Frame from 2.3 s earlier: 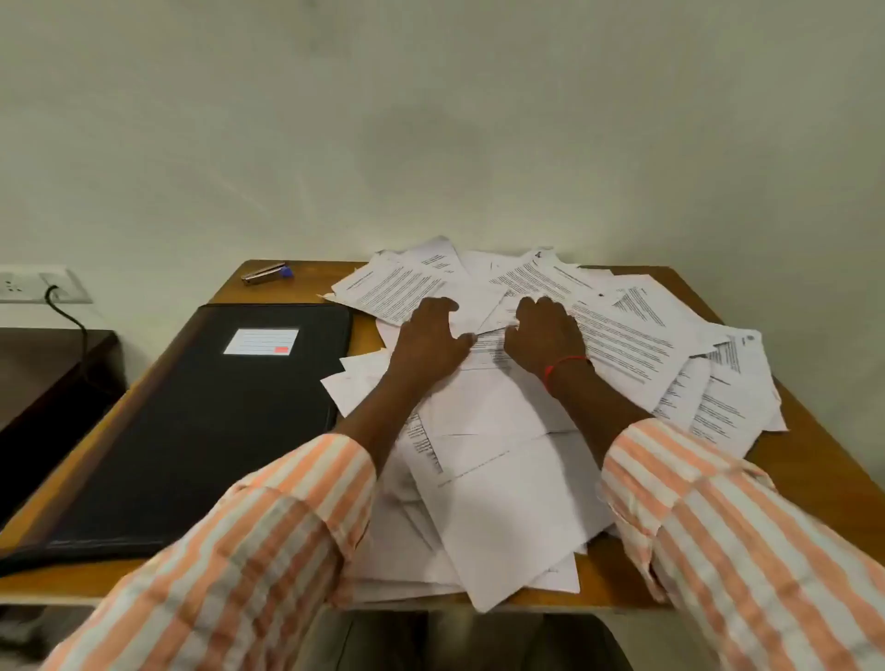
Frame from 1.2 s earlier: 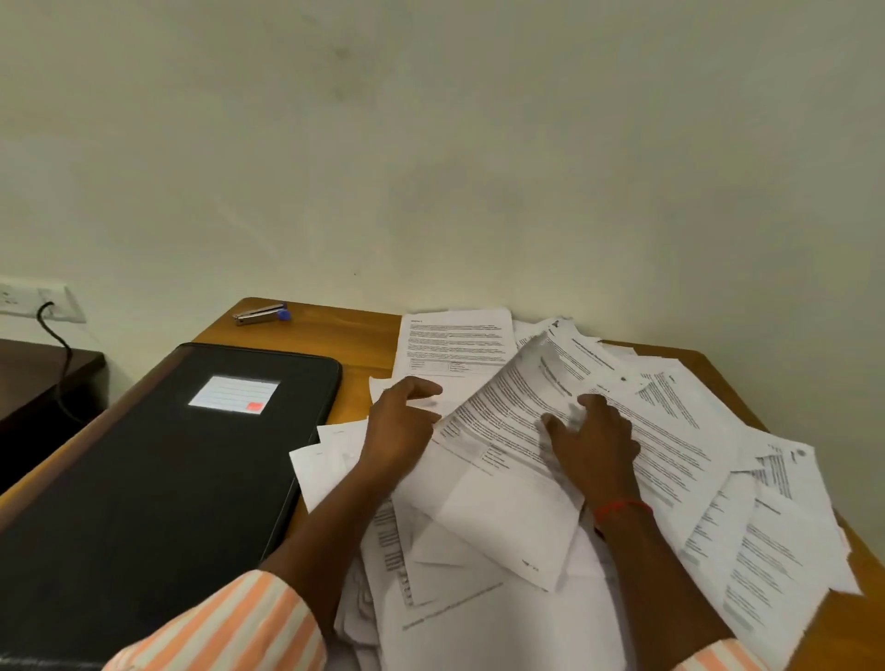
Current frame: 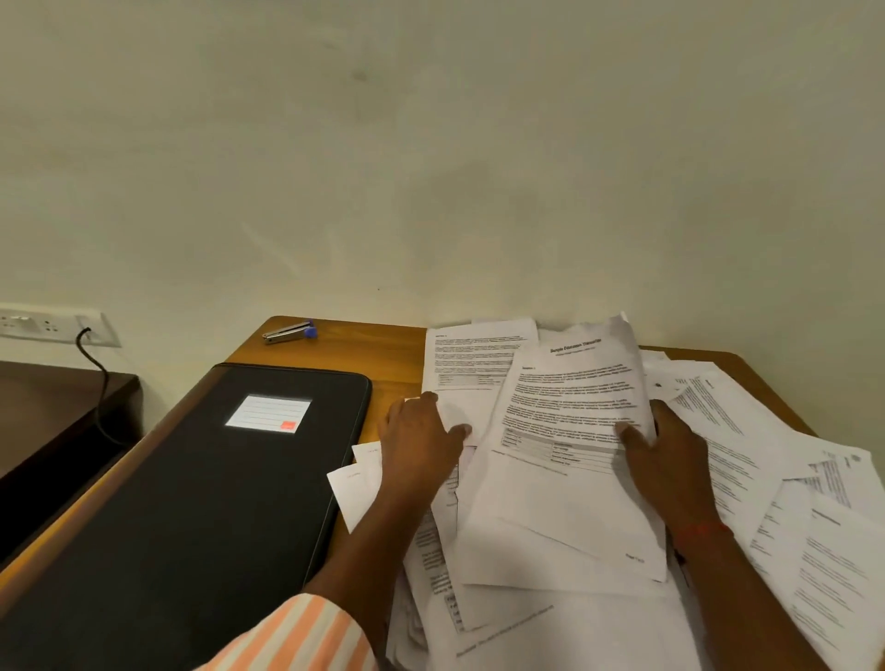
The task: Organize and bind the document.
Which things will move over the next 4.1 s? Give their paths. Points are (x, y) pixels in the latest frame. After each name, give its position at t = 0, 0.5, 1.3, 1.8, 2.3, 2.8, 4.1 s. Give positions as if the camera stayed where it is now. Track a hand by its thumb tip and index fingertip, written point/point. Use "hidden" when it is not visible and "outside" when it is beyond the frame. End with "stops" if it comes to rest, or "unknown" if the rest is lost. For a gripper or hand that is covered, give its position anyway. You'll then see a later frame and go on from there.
education transcript paper stack: (570, 443) (563, 447) (568, 429) (584, 434) (593, 415) (596, 406) (467, 400)
printed white sheet: (473, 374) (473, 392) hidden hidden hidden hidden hidden
printed white sheet: hidden hidden hidden (496, 407) (484, 417) (462, 371) hidden
left hand: (467, 419)/(440, 396) (446, 429)/(435, 393) (475, 415)/(470, 406) (494, 427)/(473, 415) (462, 393)/(457, 400) (416, 372)/(418, 364) (412, 398)/(409, 375)
right hand: (623, 419)/(627, 408) (613, 423)/(621, 406) (622, 416)/(626, 401) (641, 421)/(641, 406) (647, 409)/(657, 390) (651, 401)/(660, 374) (686, 420)/(681, 409)

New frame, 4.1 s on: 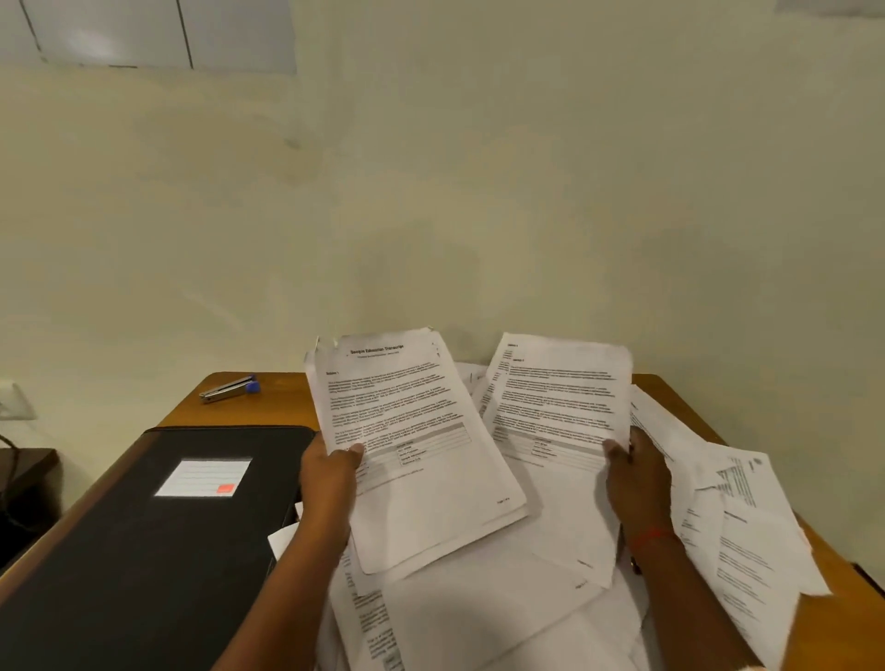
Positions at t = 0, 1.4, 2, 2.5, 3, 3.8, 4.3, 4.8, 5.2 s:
education transcript paper stack: (412, 443) (459, 456) (455, 398) (462, 397) (456, 400) (428, 439) (440, 426) (409, 423) (461, 444)
printed white sheet: hidden (562, 429) (562, 429) (562, 429) (562, 429) (540, 452) (551, 426) (543, 427) (474, 591)
left hand: (356, 447)/(352, 423) (396, 430)/(393, 408) (407, 420)/(389, 397) (423, 445)/(409, 412) (413, 434)/(413, 418) (386, 447)/(378, 434) (389, 436)/(383, 418) (367, 436)/(359, 420) (403, 436)/(403, 422)
right hand: (611, 442)/(607, 433) (549, 424)/(521, 421) (495, 456)/(502, 429) (492, 460)/(500, 427) (494, 476)/(495, 435) (533, 473)/(577, 489) (585, 446)/(580, 444) (594, 444)/(589, 441) (533, 452)/(523, 452)

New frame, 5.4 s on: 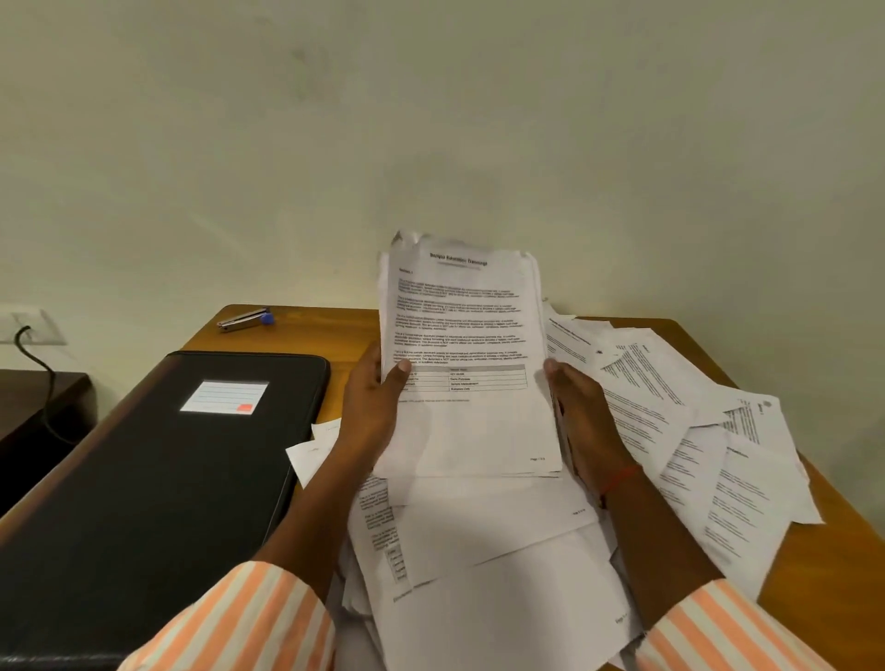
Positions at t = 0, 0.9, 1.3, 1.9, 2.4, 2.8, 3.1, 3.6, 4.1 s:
education transcript paper stack: (466, 362) (360, 308) (328, 323) (342, 319) (467, 373) (467, 330) (474, 344) (480, 334) (482, 338)
printed white sheet: (491, 526) (491, 526) (469, 450) (493, 410) hidden hidden hidden hidden hidden
left hand: (409, 357)/(408, 335) (334, 352)/(317, 336) (330, 374)/(320, 365) (338, 367)/(330, 356) (404, 370)/(397, 357) (407, 346)/(402, 334) (408, 344)/(387, 318) (420, 354)/(393, 334) (393, 332)/(336, 287)
right hand: (547, 364)/(529, 360) (518, 387)/(545, 393) (516, 437)/(547, 441) (547, 408)/(562, 417) (539, 387)/(530, 383) (533, 370)/(539, 363) (523, 368)/(541, 342) (517, 384)/(523, 357) (539, 375)/(544, 350)

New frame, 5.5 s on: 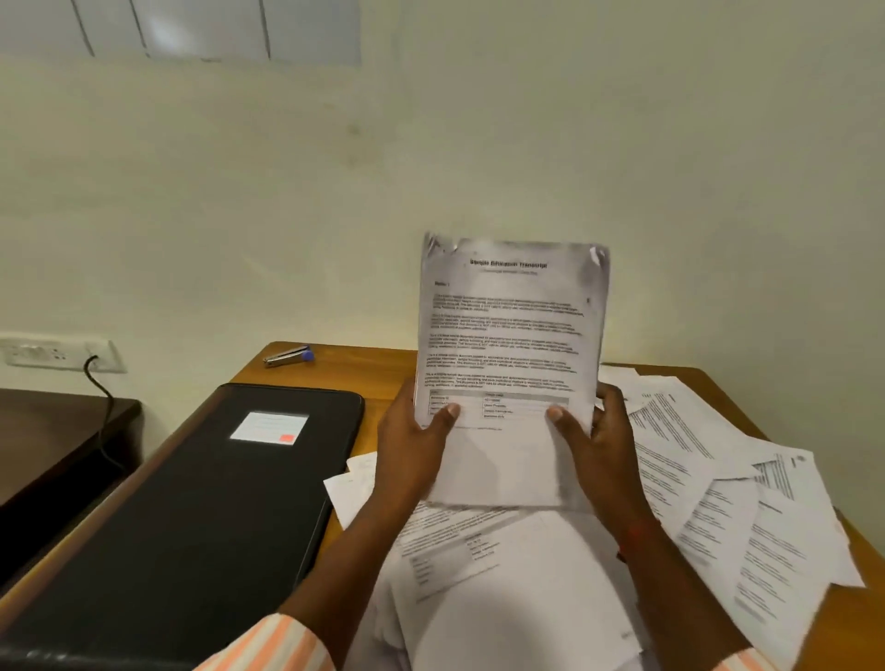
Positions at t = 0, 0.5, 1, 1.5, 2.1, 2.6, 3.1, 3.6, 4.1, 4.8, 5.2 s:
blue and silver stapler: (289, 356) (289, 356) (289, 356) (289, 356) (281, 356) (297, 365) (286, 355) (266, 383) (261, 396) (272, 391) (271, 391)
education transcript paper stack: (507, 374) (407, 476) (346, 496) (342, 503) (321, 501) (325, 503) (325, 500) (332, 500) (333, 506) stops
left hand: (453, 402)/(440, 375) (338, 428)/(350, 426) (282, 421)/(281, 423) (280, 408)/(285, 423) (254, 411)/(260, 420) (254, 410)/(258, 424) (249, 407)/(258, 421) (255, 405)/(261, 417) (255, 406)/(263, 421) (260, 403)/(264, 411) (258, 407)/(267, 420)
right hand: (555, 408)/(574, 387) (474, 420)/(469, 408) (396, 442)/(388, 422) (392, 405)/(400, 408) (298, 359)/(289, 343) (290, 364)/(308, 358) (295, 361)/(292, 358) (267, 399)/(261, 372) (258, 412)/(261, 389) (270, 404)/(256, 389) (269, 407)/(258, 391)

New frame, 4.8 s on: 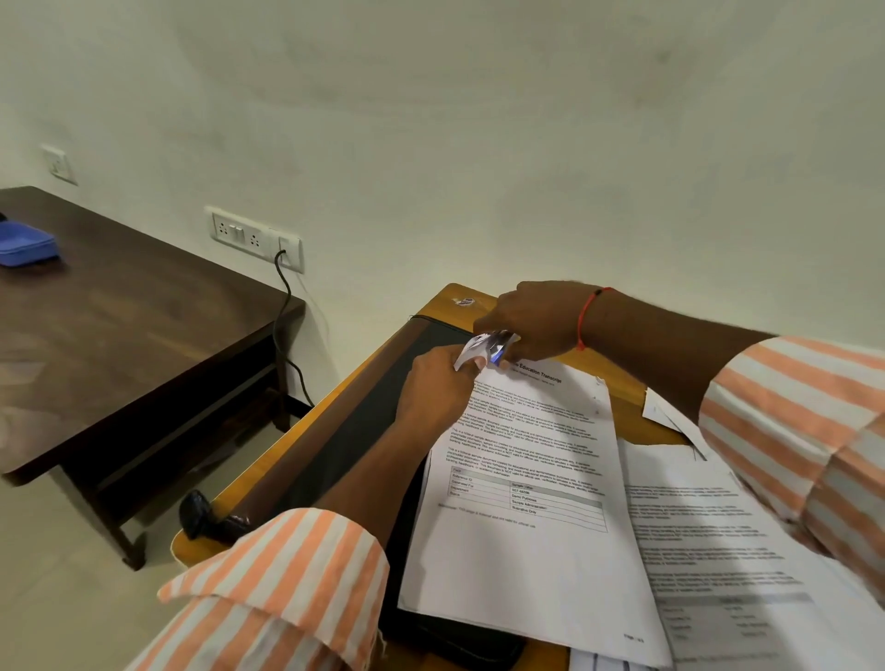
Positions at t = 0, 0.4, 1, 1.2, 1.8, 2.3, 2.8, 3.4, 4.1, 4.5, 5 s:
blue and silver stapler: (499, 344) (498, 344) (497, 343) (495, 342) (520, 334) (537, 338) (548, 334) (526, 345) (494, 313) (492, 307) (500, 308)
education transcript paper stack: (526, 487) (527, 489) (528, 488) (528, 489) (526, 473) (521, 475) (484, 445) (464, 451) (450, 435) stops
left hand: (480, 353)/(479, 361) (476, 356)/(479, 371) (474, 351)/(475, 371) (472, 344)/(473, 357) (462, 342)/(468, 354) (468, 350)/(460, 340) (427, 370)/(420, 365) (409, 367)/(402, 340) (496, 369)/(501, 355) (493, 373)/(500, 355) (507, 381)/(506, 370)
right hand: (495, 358)/(476, 336) (494, 360)/(477, 338) (493, 355)/(484, 344) (489, 356)/(483, 342) (510, 364)/(515, 340) (523, 364)/(529, 354) (525, 357)/(533, 353) (505, 364)/(518, 355) (500, 324)/(500, 313) (508, 318)/(500, 295) (586, 389)/(584, 368)

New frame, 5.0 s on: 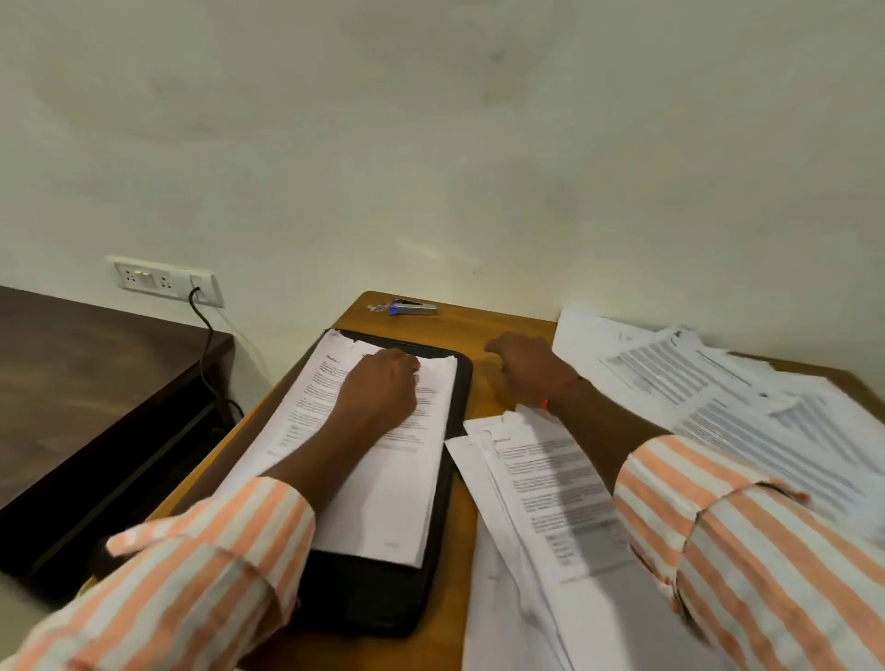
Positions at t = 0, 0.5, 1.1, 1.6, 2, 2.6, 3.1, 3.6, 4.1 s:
printed sheet with torn corner: (581, 533) (560, 522) (568, 549) (573, 498) (602, 465) (566, 498) (575, 514) stops
printed white sheet: (761, 463) (761, 463) (761, 463) (761, 463) (761, 463) (765, 507) (739, 538) (712, 537) (721, 530)
printed sheet with bold title: (671, 371) (671, 371) (671, 371) (671, 371) (671, 371) (671, 371) (671, 371) (671, 371) (643, 373)
left hand: (414, 374)/(415, 364) (567, 434)/(548, 407) (552, 418)/(562, 409) (545, 351)/(531, 340) (549, 357)/(534, 341) (537, 400)/(538, 383) (641, 477)/(634, 427) (640, 489)/(629, 448) (636, 496)/(632, 459)
right hand: (490, 367)/(488, 348) (592, 448)/(610, 430) (639, 440)/(653, 421) (640, 422)/(656, 406) (685, 409)/(678, 406) (707, 414)/(723, 423) (717, 441)/(790, 445) (684, 433)/(700, 431) (679, 400)/(701, 394)

